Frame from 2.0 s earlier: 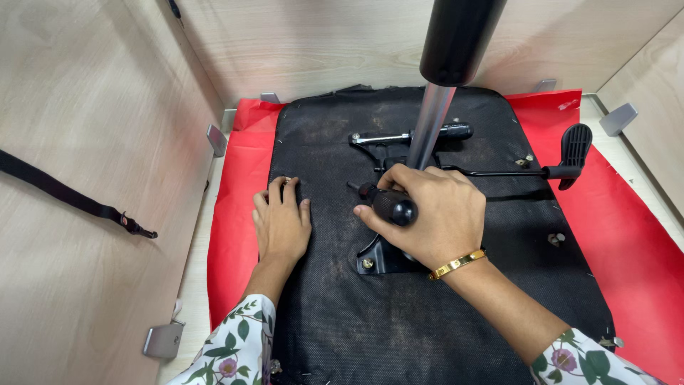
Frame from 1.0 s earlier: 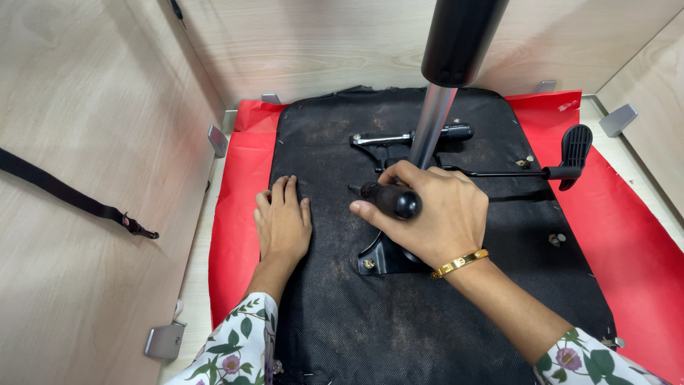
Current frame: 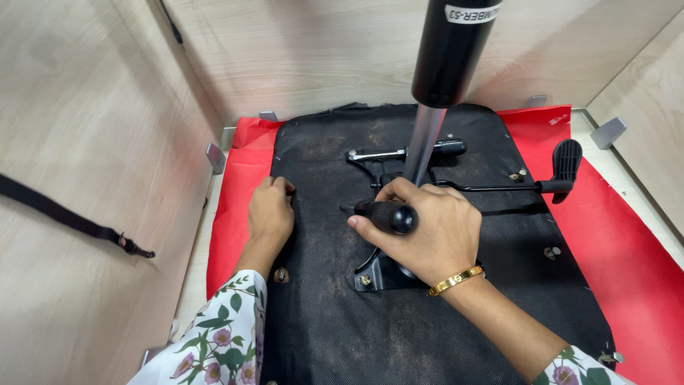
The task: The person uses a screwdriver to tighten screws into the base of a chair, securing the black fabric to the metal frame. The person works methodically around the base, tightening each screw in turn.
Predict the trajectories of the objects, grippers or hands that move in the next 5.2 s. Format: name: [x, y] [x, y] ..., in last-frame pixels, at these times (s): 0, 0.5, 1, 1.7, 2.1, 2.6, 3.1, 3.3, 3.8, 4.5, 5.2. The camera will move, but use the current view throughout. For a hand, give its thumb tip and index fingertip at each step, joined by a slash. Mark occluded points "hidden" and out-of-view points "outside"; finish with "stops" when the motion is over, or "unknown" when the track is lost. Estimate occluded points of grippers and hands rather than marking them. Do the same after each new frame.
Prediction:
left hand: [288, 195]/[291, 188] [286, 186]/[279, 191] [292, 184]/[281, 196] [290, 188]/[282, 192] [286, 186]/[284, 185] [286, 193]/[286, 187] [287, 194]/[279, 180] [283, 189]/[278, 178] [294, 205]/[290, 189] [297, 210]/[293, 191] [290, 192]/[292, 190]

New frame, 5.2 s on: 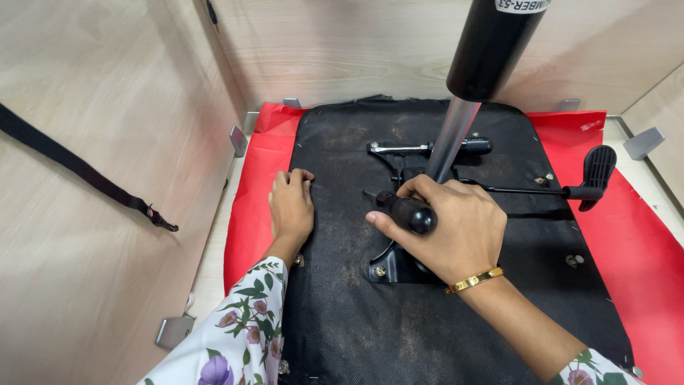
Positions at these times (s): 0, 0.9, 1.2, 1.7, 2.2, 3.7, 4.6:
black-handled screwdriver: [401, 209] [400, 199] [399, 194] [421, 190] [446, 197] [413, 207] [384, 212]
left hand: [307, 181]/[309, 180] [291, 256]/[291, 248] [303, 256]/[299, 246] [383, 284]/[377, 274] [380, 279]/[376, 269] stops
right hand: [369, 219]/[409, 204] [383, 207]/[417, 192] [382, 204]/[416, 184] [415, 172]/[448, 166] [452, 179]/[488, 132] [402, 209]/[430, 145] [373, 196]/[385, 156]

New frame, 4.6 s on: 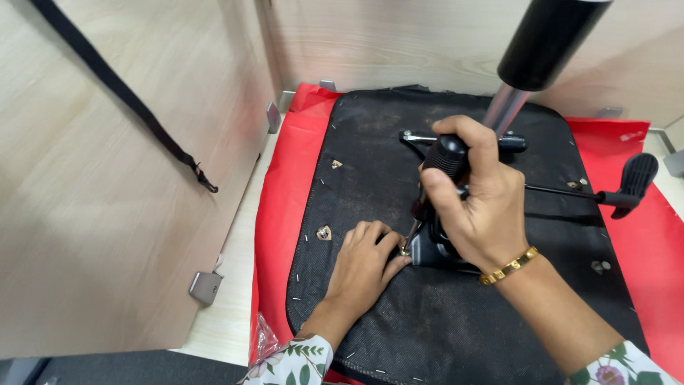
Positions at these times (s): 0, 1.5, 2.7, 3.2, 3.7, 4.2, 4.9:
right hand: [427, 164]/[442, 127] [438, 141]/[454, 109] [448, 153]/[432, 102] [453, 153]/[438, 103] [419, 164]/[429, 109] [419, 164]/[447, 109] [417, 167]/[427, 111]

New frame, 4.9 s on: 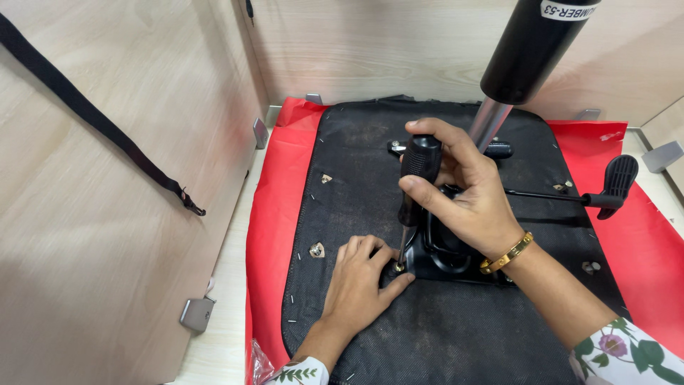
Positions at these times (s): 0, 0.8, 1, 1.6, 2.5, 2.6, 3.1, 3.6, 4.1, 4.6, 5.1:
right hand: [405, 184]/[413, 128] [411, 180]/[434, 125] [422, 177]/[426, 115] [440, 171]/[424, 126] [421, 172]/[414, 123] [419, 171]/[414, 123] [403, 185]/[420, 132] [410, 177]/[420, 125] [431, 164]/[419, 118] [405, 179]/[429, 126] [407, 182]/[414, 125]

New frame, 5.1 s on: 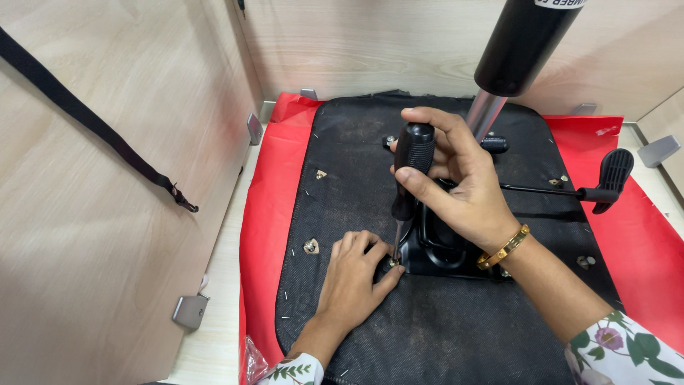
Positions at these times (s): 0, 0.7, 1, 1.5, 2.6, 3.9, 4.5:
left hand: [403, 269]/[389, 256] [401, 269]/[390, 257] [400, 267]/[391, 254] [402, 269]/[391, 257] [411, 199]/[403, 163] [417, 210]/[412, 182] [415, 222]/[408, 194]
right hand: [401, 174]/[407, 116] [397, 174]/[405, 116] [415, 155]/[417, 109] [401, 164]/[414, 111] [416, 167]/[411, 114] [413, 166]/[410, 110] [410, 168]/[407, 110]

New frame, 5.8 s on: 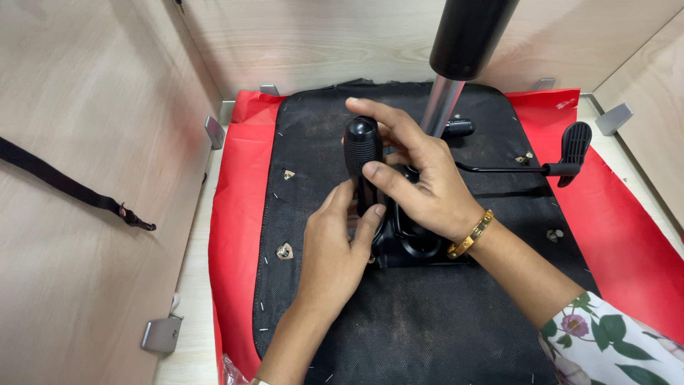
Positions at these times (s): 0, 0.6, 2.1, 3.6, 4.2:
right hand: [365, 168]/[356, 102] [375, 175]/[359, 108] [366, 175]/[357, 106] [355, 177]/[356, 113] [363, 167]/[362, 107]

